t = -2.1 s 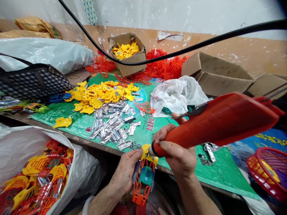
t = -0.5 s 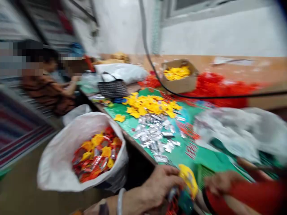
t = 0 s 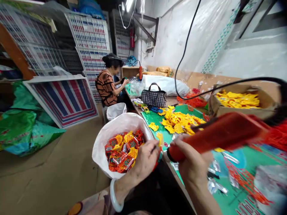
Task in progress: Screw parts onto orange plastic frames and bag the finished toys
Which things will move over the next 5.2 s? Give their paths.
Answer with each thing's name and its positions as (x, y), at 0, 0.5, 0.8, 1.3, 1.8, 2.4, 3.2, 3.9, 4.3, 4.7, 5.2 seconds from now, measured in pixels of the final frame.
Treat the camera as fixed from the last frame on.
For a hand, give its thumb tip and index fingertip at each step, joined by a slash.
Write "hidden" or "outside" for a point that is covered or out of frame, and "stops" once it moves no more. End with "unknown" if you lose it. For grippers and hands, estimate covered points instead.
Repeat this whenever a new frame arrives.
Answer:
red electric screwdriver: (217, 135) (229, 136) hidden hidden hidden hidden hidden hidden hidden hidden hidden
assembled orange and yellow toy car: (157, 149) (146, 149) hidden hidden hidden hidden hidden hidden hidden hidden hidden
orange plastic frame: (244, 181) (244, 181) (244, 181) (258, 183) (250, 178) (237, 156) outside outside outside outside outside
left hand: (159, 146)/(164, 144) (152, 151)/(152, 153) (204, 177)/(206, 174) (268, 193)/(255, 177) (257, 185)/(253, 175) (248, 164)/(244, 159) outside/(257, 203) outside (240, 200)/(237, 187) (244, 203)/(234, 184) (245, 204)/(236, 185)
right hand: (177, 139)/(182, 140) (194, 136)/(196, 138) outside unknown

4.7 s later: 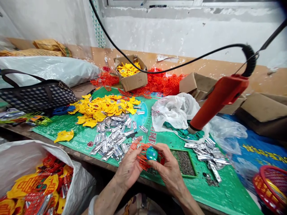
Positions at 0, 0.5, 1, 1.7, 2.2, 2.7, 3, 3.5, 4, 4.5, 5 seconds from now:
red electric screwdriver: (217, 103) (217, 103) (217, 103) (217, 103) (217, 103) (217, 103) (217, 103) (217, 103) (211, 104) (191, 113) (198, 127)
orange plastic frame: (147, 156) (148, 159) (147, 158) (146, 159) (148, 159) (150, 160) (151, 160) (151, 159) (151, 175) (152, 171) (154, 168)
teal plastic window piece: (152, 154) (151, 157) (149, 157) (148, 158) (148, 159) (148, 160) (149, 160) (149, 160) (149, 174) (152, 173) (154, 172)
left hand: (143, 148)/(140, 137) (143, 148)/(141, 137) (150, 159)/(144, 141) (149, 159)/(144, 145) (148, 159)/(144, 145) (149, 158)/(144, 146) (150, 159)/(143, 143) (150, 158)/(144, 144) (150, 173)/(150, 154) (152, 169)/(150, 154) (155, 168)/(154, 156)
right hand: (149, 160)/(151, 147) (147, 164)/(150, 152) (148, 163)/(149, 153) (146, 165)/(150, 156) (150, 167)/(157, 152) (151, 169)/(156, 159) (153, 170)/(155, 161) (169, 159)/(172, 149) (196, 112)/(200, 99) (173, 125)/(175, 110) (176, 131)/(181, 126)

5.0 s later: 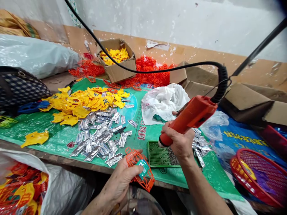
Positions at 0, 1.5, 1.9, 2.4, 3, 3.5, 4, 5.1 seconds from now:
red electric screwdriver: (187, 120) (200, 123) hidden hidden hidden hidden (198, 122) (193, 123)
orange plastic frame: (140, 169) (140, 167) (138, 167) (139, 167) (139, 167) (139, 168) (140, 166) (138, 163)
teal plastic window piece: (143, 168) (142, 167) (142, 167) (142, 166) (142, 166) (141, 166) (143, 166) (140, 162)
left hand: (143, 165)/(143, 151) (143, 166)/(141, 150) (144, 166)/(142, 150) (146, 166)/(143, 151) (147, 166)/(145, 150) (147, 166)/(145, 148) (145, 165)/(141, 147) (141, 160)/(137, 147)
right hand: (164, 126)/(170, 119) (168, 128)/(174, 128) (166, 148)/(179, 125) (163, 150)/(175, 125) (157, 154)/(169, 131) (154, 156)/(161, 139) (165, 128)/(170, 129) (163, 131)/(169, 128)

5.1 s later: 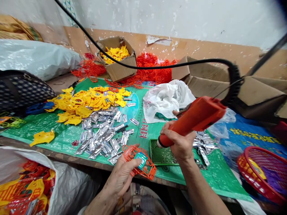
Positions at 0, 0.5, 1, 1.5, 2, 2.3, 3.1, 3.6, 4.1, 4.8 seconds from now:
red electric screwdriver: (192, 121) (223, 130) (219, 132) (223, 131) (221, 131) (220, 130) (222, 131) (222, 131) (223, 132) (230, 136)
orange plastic frame: (139, 161) (140, 161) (140, 161) (140, 162) (140, 163) (140, 164) (140, 164) (141, 164) (141, 164) (142, 167)
teal plastic window piece: (141, 160) (142, 161) (142, 161) (141, 162) (141, 163) (140, 165) (141, 165) (141, 165) (142, 165) (144, 166)
left hand: (142, 158)/(139, 146) (143, 161)/(140, 145) (143, 160)/(140, 145) (143, 161)/(140, 146) (142, 164)/(140, 147) (141, 166)/(140, 148) (142, 165)/(141, 149) (143, 166)/(141, 150) (144, 164)/(141, 149) (150, 164)/(139, 145)
right hand: (164, 129)/(170, 126) (176, 146)/(187, 116) (172, 149)/(184, 120) (178, 149)/(184, 122) (187, 153)/(188, 119) (191, 152)/(190, 122) (187, 149)/(188, 124) (185, 149)/(186, 127) (185, 148)/(190, 123) (183, 154)/(187, 124)

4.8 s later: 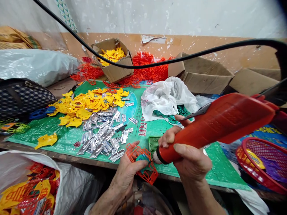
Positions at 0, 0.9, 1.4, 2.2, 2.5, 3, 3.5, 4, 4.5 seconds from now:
red electric screwdriver: (215, 125) (226, 133) (223, 133) (230, 135) (225, 138) (224, 139) (194, 119) (180, 118) (180, 119)
orange plastic frame: (141, 163) (142, 164) (142, 164) (142, 164) (142, 164) (142, 162) (137, 156) stops
teal plastic window piece: (143, 162) (144, 162) (144, 161) (143, 161) (144, 162) (144, 160) (139, 155) (138, 154) (138, 153)
left hand: (148, 159)/(138, 142) (150, 162)/(140, 143) (150, 163)/(141, 143) (147, 159)/(141, 144) (147, 160)/(143, 146) (146, 157)/(142, 145) (141, 155)/(139, 143) (138, 154)/(137, 142) (138, 152)/(138, 141)
right hand: (174, 146)/(178, 118) (177, 149)/(184, 120) (173, 150)/(179, 121) (172, 152)/(176, 145) (167, 153)/(170, 146) (165, 153)/(171, 148) (164, 130)/(169, 130) (156, 129)/(160, 127) (156, 129)/(160, 126)

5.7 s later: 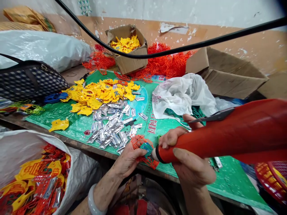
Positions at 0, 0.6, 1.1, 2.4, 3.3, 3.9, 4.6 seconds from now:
red electric screwdriver: (229, 136) (232, 141) (236, 146) (251, 50) stops
orange plastic frame: (144, 151) (144, 151) (145, 150) (136, 146) (128, 140) (131, 146) (136, 143)
teal plastic window piece: (146, 149) (146, 148) (146, 149) (136, 142) (129, 136) hidden hidden
silver plastic strip: (143, 116) (143, 116) (143, 116) (143, 116) (145, 134) (136, 148) (137, 143)
left hand: (149, 152)/(150, 142) (148, 150)/(147, 139) (149, 149)/(148, 141) (137, 140)/(139, 133) (129, 134)/(131, 127) (135, 128)/(139, 126) (139, 136)/(142, 126)
right hand: (173, 148)/(188, 117) (167, 149)/(180, 126) (164, 149)/(170, 139) (142, 117)/(144, 114) (147, 140)/(146, 131) (136, 152)/(134, 143) (138, 143)/(137, 142)

